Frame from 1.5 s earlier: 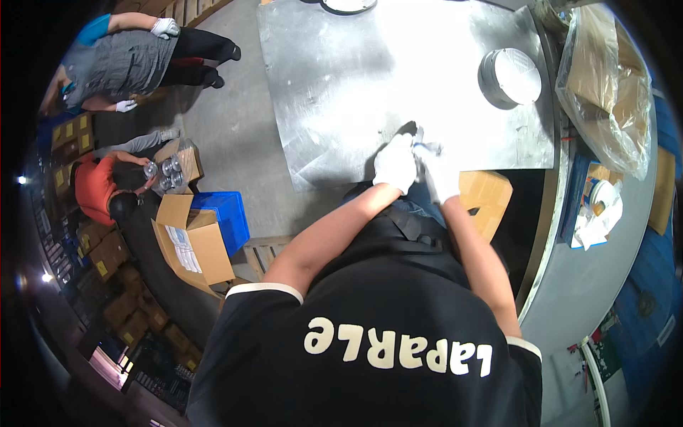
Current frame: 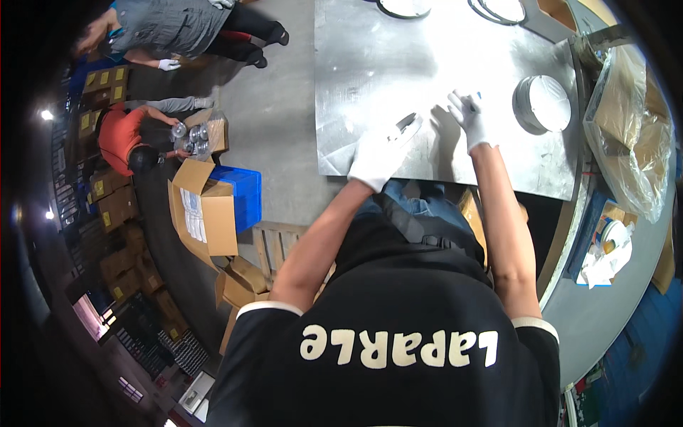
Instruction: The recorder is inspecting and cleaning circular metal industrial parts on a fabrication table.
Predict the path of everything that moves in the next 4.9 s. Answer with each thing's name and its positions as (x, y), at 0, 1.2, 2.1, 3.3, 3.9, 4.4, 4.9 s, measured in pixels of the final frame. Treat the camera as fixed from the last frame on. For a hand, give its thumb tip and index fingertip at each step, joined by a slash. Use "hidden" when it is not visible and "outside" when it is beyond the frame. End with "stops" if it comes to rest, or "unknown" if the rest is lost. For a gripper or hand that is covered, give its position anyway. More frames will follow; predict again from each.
round silver metal cover: (403, 129) (403, 112) (412, 132) (452, 145) (552, 99) (547, 97) (553, 103)
left hand: (403, 144)/(413, 128) (337, 103)/(338, 100) (381, 96)/(385, 99) (423, 114)/(431, 125) (409, 130)/(421, 133) (393, 137)/(405, 137) (360, 156)/(368, 154)
right hand: (461, 96)/(452, 93) (423, 132)/(430, 126) (435, 152)/(439, 145) (487, 146)/(485, 149) (561, 115)/(561, 113) (563, 113)/(570, 113) (506, 20)/(507, 27)

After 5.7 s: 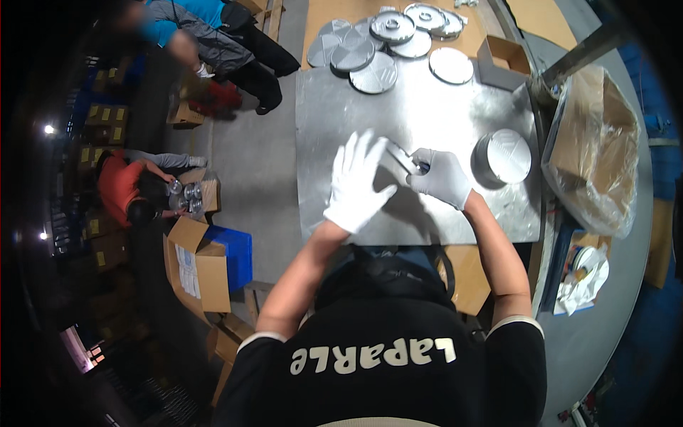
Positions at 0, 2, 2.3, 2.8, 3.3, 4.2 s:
round silver metal cover: (400, 158) (384, 200) (383, 201) (384, 204) (381, 202) (367, 243)
small blue-handled scraper tool: (423, 167) (404, 208) (405, 211) (405, 209) (423, 203) (435, 213)
left hand: (389, 188)/(379, 146) (387, 204)/(391, 198) (386, 199)/(388, 196) (390, 206)/(392, 204) (385, 209)/(396, 191) (352, 268)/(340, 254)
right hand: (415, 175)/(419, 169) (391, 204)/(400, 206) (391, 206)/(399, 210) (393, 204)/(398, 207) (416, 208)/(415, 202) (424, 227)/(424, 208)

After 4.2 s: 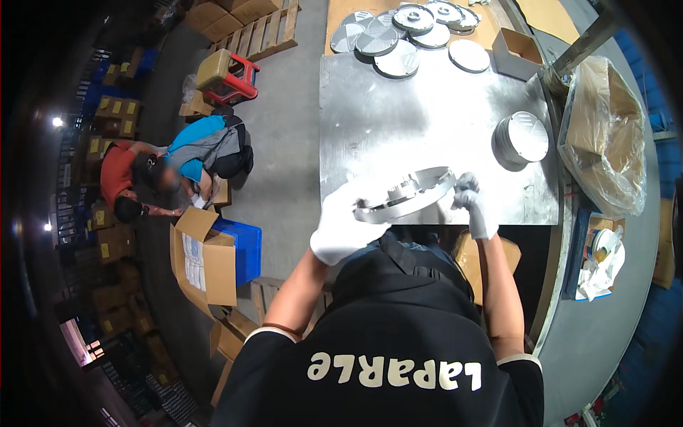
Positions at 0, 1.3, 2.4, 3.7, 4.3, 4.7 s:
round silver metal cover: (406, 195) (412, 184) (404, 195) (538, 133) (528, 131) (527, 131)
left hand: (389, 221)/(379, 202) (374, 173)/(386, 170) (371, 163)/(388, 159) (396, 171)/(412, 171) (385, 181)/(403, 179) (376, 185)/(392, 182)
right hand: (455, 192)/(454, 175) (444, 191)/(442, 195) (439, 212)/(435, 203) (546, 149)/(543, 150) (529, 146)/(527, 163) (530, 142)/(522, 157)

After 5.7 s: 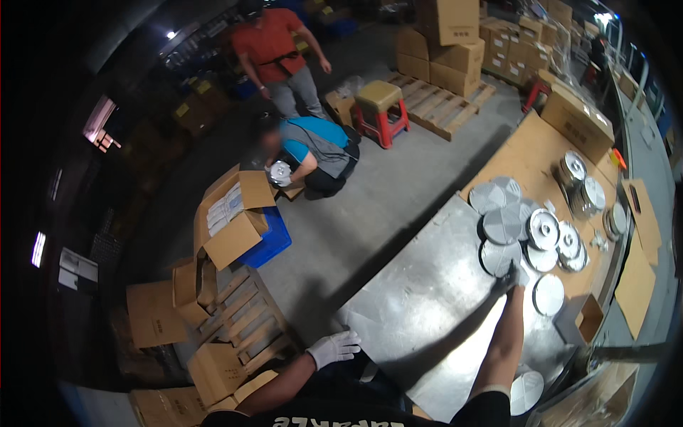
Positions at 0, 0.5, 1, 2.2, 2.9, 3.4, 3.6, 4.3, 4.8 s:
round silver metal cover: (501, 257) (476, 320) (408, 356) (398, 382) (407, 380) (406, 382) (403, 381) stops
left hand: (342, 335)/(356, 334) (385, 318)/(396, 323) (417, 308)/(435, 324) (397, 320)/(417, 336) (407, 322)/(420, 335) (407, 324)/(421, 337) (402, 321)/(418, 335) (401, 335)/(412, 338) (401, 336)/(415, 336)
right hand: (515, 256)/(510, 257) (495, 324)/(495, 320) (411, 381)/(412, 366) (414, 389)/(406, 389) (414, 388)/(407, 388) (413, 392)/(406, 390) (412, 392)/(405, 391) (401, 389)/(398, 390) (403, 390)/(400, 388)

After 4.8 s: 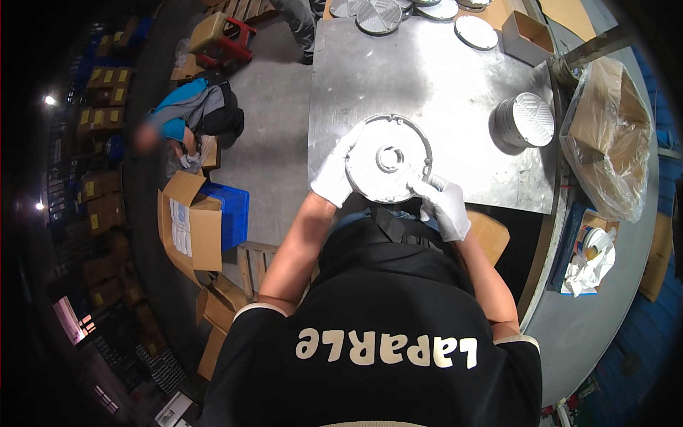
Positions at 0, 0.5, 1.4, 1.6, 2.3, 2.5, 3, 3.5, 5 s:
round silver metal cover: (388, 158) (387, 164) (392, 165) (391, 167) (398, 163) (403, 160) (408, 147) (400, 152) (405, 167)
small blue-handled scraper tool: (434, 185) (436, 186) (438, 188) (437, 192) (438, 184) (434, 187) (447, 183) (446, 201) (442, 183)
left hand: (358, 130)/(374, 123) (354, 133)/(373, 132) (355, 135)/(375, 132) (353, 137)/(374, 134) (369, 138)/(382, 130) (382, 142)/(388, 130) (362, 131)/(369, 120) (338, 112)/(385, 119) (370, 142)/(387, 140)
right hand: (414, 182)/(412, 185) (419, 183)/(415, 193) (419, 188)/(416, 191) (417, 190)/(415, 192) (422, 187)/(419, 191) (423, 191)/(419, 191) (428, 187)/(425, 175) (418, 204)/(422, 188) (430, 199)/(425, 179)

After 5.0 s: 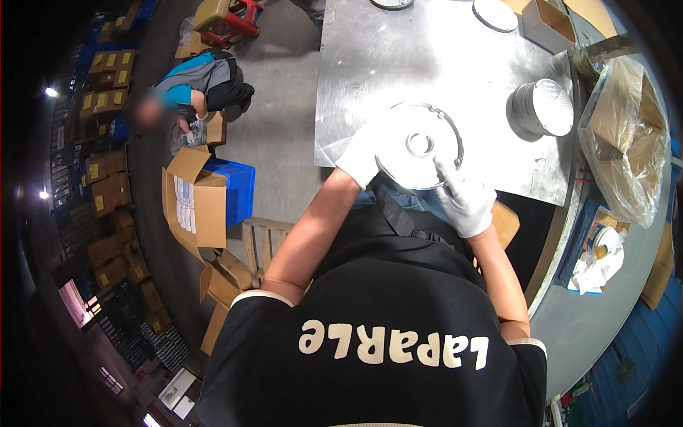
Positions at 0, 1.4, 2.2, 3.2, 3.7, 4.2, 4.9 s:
round silver metal cover: (418, 145) (412, 150) (409, 152) (424, 128) (419, 130) (420, 131) (427, 143)
small blue-handled scraper tool: (458, 164) (420, 132) (420, 128) (451, 156) hidden hidden (458, 182)
left hand: (382, 117)/(400, 116) (399, 130)/(405, 130) (403, 138)/(406, 130) (404, 114)/(409, 116) (384, 91)/(414, 94) (386, 87)/(419, 94) (385, 96)/(412, 105)
right hand: (444, 181)/(440, 159) (419, 132)/(423, 136) (420, 131)/(421, 135) (432, 151)/(439, 154) (430, 164)/(424, 141) (434, 171)/(424, 150) (432, 177)/(444, 165)

